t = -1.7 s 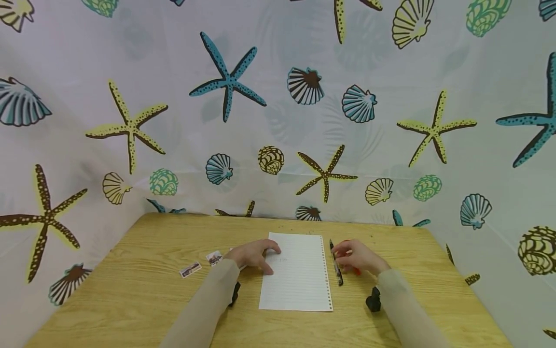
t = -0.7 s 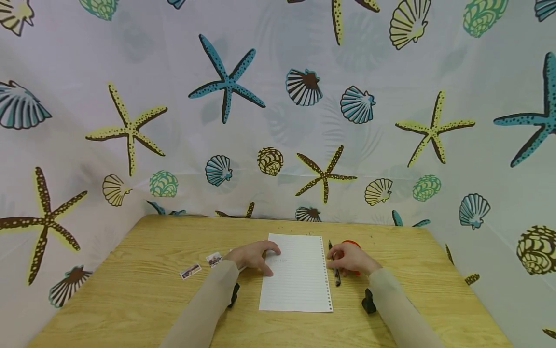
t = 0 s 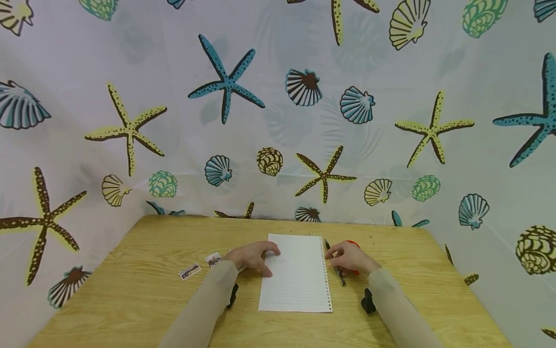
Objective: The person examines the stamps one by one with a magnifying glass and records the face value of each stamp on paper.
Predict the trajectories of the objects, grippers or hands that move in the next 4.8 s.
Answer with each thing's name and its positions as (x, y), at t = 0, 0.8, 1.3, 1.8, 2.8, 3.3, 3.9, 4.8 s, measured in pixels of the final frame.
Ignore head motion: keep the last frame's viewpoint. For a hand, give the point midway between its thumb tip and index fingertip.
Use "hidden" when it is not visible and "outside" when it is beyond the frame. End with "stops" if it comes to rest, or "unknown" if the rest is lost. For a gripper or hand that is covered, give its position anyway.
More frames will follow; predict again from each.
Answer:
black pen: (335, 263) (328, 259) (321, 257) (315, 255) (314, 245) stops
right hand: (309, 252) (304, 247) (299, 243) (293, 245) (282, 238) (283, 243) (281, 246) (280, 247)

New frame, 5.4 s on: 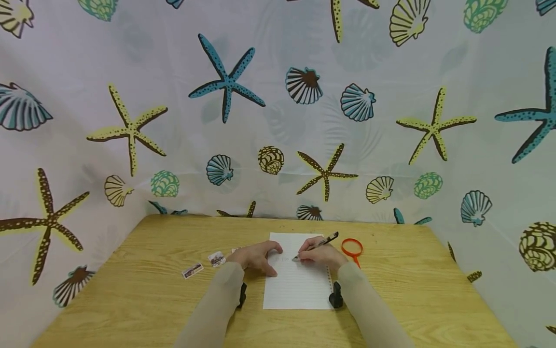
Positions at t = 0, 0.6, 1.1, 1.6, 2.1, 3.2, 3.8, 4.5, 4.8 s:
black pen: (316, 246) (317, 245) (319, 246) (317, 247) (318, 247) (320, 248) (322, 247) (325, 245) (329, 243)
right hand: (283, 247) (283, 246) (285, 245) (285, 246) (285, 247) (288, 245) (288, 247) (289, 242) (294, 239)

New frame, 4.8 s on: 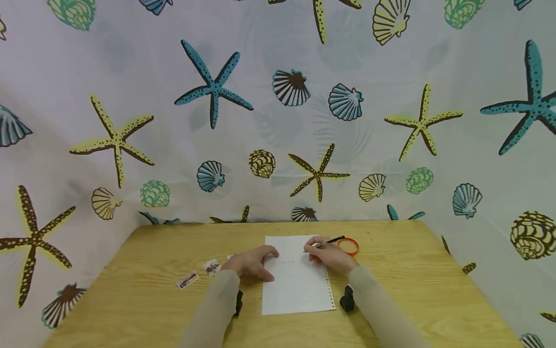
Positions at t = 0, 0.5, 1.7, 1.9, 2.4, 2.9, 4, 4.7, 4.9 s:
black pen: (324, 244) (323, 261) (330, 267) stops
left hand: (264, 257) (263, 257) (262, 259) (262, 259) (260, 249) (246, 237) (217, 245) (211, 242) (212, 241)
right hand: (289, 242) (306, 235) (303, 248) (304, 248) (310, 239) (318, 241) (325, 251) stops

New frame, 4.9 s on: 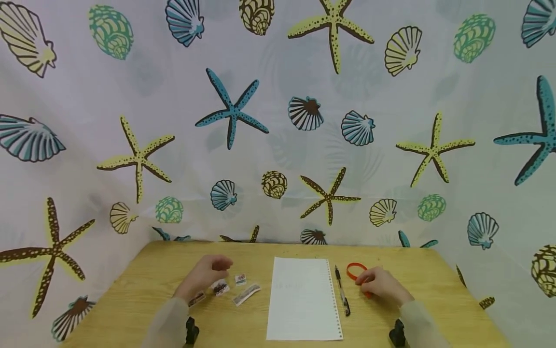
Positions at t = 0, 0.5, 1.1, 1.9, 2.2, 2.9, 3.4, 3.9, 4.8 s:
red magnifying glass: (358, 274) (360, 270) (360, 263) (346, 259) (339, 258) (318, 260) (300, 265) (286, 267) (270, 267)
left hand: (221, 257) (223, 256) (229, 265) stops
right hand: (335, 275) (334, 272) (335, 269) (326, 267) (319, 267) (303, 269) (290, 273) (278, 275) (268, 273)

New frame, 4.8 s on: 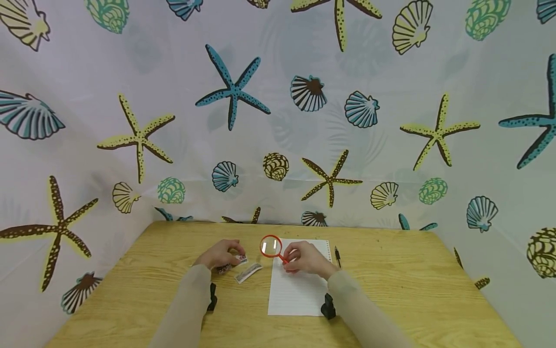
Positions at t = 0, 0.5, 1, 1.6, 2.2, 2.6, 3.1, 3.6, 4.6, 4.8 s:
red magnifying glass: (272, 247) (264, 250) (254, 255) (250, 263) (250, 264) (251, 264) (252, 261) (263, 252) (299, 246) (306, 246)
left hand: (231, 250) (231, 250) (231, 251) (231, 250) (232, 250) (232, 250) (232, 250) (234, 246) (239, 230) (243, 230)
right hand: (269, 255) (261, 254) (254, 257) (253, 261) (254, 261) (255, 262) (256, 260) (263, 260) (284, 255) (290, 255)

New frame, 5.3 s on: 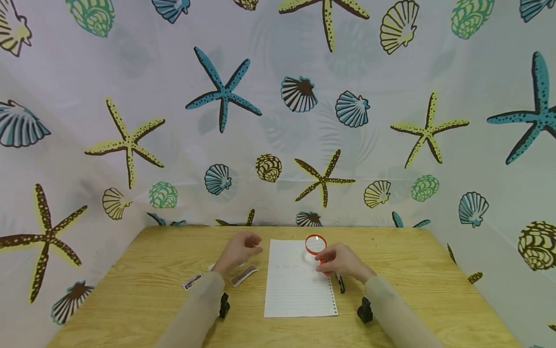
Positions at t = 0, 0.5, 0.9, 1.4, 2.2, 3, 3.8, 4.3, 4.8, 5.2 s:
red magnifying glass: (316, 246) (332, 248) (342, 251) (354, 253) (354, 257) stops
left hand: (249, 237) (258, 242) (263, 247) (267, 256) stops
right hand: (298, 255) (310, 255) (319, 257) (329, 259) (331, 261) (331, 262) (320, 252) (314, 254) (310, 258) (312, 259)

